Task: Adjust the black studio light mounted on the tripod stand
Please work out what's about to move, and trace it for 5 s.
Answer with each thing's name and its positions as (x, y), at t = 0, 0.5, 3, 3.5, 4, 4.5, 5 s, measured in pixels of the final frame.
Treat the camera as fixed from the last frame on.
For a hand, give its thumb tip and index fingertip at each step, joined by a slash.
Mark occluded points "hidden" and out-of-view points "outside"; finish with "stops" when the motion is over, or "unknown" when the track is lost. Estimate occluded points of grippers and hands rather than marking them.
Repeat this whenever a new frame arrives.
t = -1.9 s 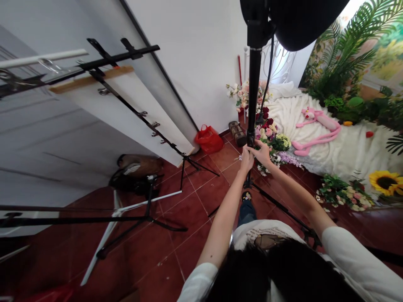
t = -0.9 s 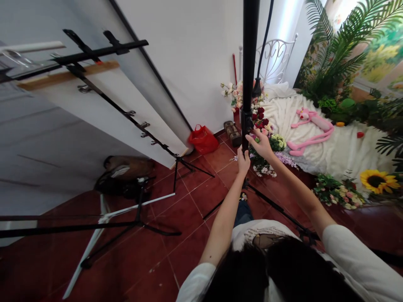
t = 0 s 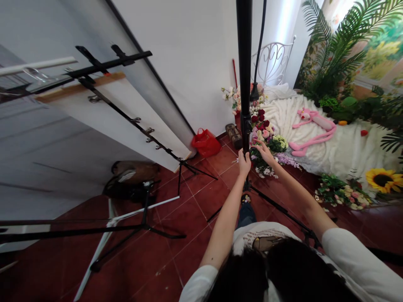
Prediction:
black studio light with red stripe on tripod stand: (389, 256) (389, 256) (389, 256) (389, 256) (389, 256) outside outside
black studio light with hanging cord on tripod stand: (246, 116) (245, 118) (245, 118) (247, 122) (274, 169) stops
right hand: (256, 144)/(253, 142) (250, 142)/(250, 139) (266, 167)/(264, 171) (298, 220)/(299, 222) (348, 252)/(346, 254) outside outside

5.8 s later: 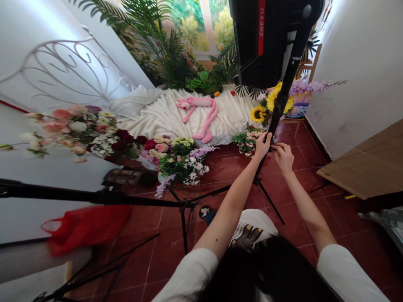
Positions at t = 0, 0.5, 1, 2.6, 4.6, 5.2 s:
black studio light with red stripe on tripod stand: (282, 96) (282, 96) (281, 100) (279, 114) (279, 120) (279, 119)
left hand: (270, 133)/(273, 136) (270, 133)/(272, 133) (276, 140)/(271, 136) (279, 140)/(274, 136) (277, 139)/(274, 136) (251, 165)/(252, 164)

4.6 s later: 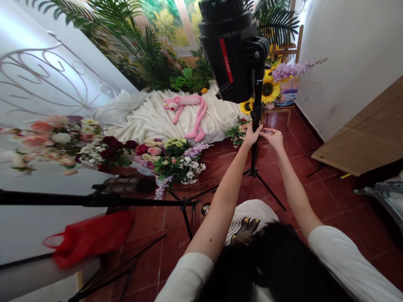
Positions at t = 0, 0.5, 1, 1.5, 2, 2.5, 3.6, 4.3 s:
black studio light with red stripe on tripod stand: (258, 101) (256, 98) (195, 159) stops
black studio light with hanging cord on tripod stand: (94, 200) (94, 200) (94, 200) outside outside outside outside outside
left hand: (263, 124)/(259, 121) (241, 153)/(242, 153) unknown
right hand: (259, 132)/(263, 130) (257, 138)/(261, 141) (198, 160)/(204, 159) (136, 185)/(138, 181) (86, 189)/(97, 188) (82, 189)/(81, 179) (104, 185)/(92, 186) (17, 210)/outside

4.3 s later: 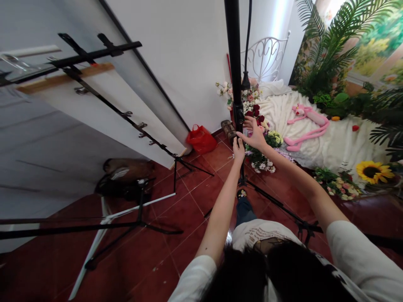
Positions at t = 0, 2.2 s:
right hand: (237, 133)/(241, 119) (242, 150)/(243, 141)

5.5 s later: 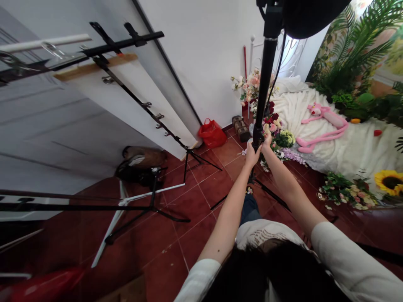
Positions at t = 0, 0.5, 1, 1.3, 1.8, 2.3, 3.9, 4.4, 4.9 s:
black studio light with red stripe on tripod stand: (384, 253) (384, 253) (384, 253) (384, 253) (384, 253) outside outside outside outside
black studio light with hanging cord on tripod stand: (261, 107) (260, 112) (260, 114) (261, 116) (283, 158) stops
left hand: (261, 145)/(256, 142) (261, 146)/(256, 142) (261, 146)/(255, 142) (262, 145)/(255, 141) (281, 167)/(275, 165) outside outside unknown
right hand: (266, 127)/(257, 131) (268, 128)/(265, 137) (265, 142)/(264, 149) (280, 194)/(281, 197) (345, 235)/(339, 236) (399, 284)/outside outside outside outside

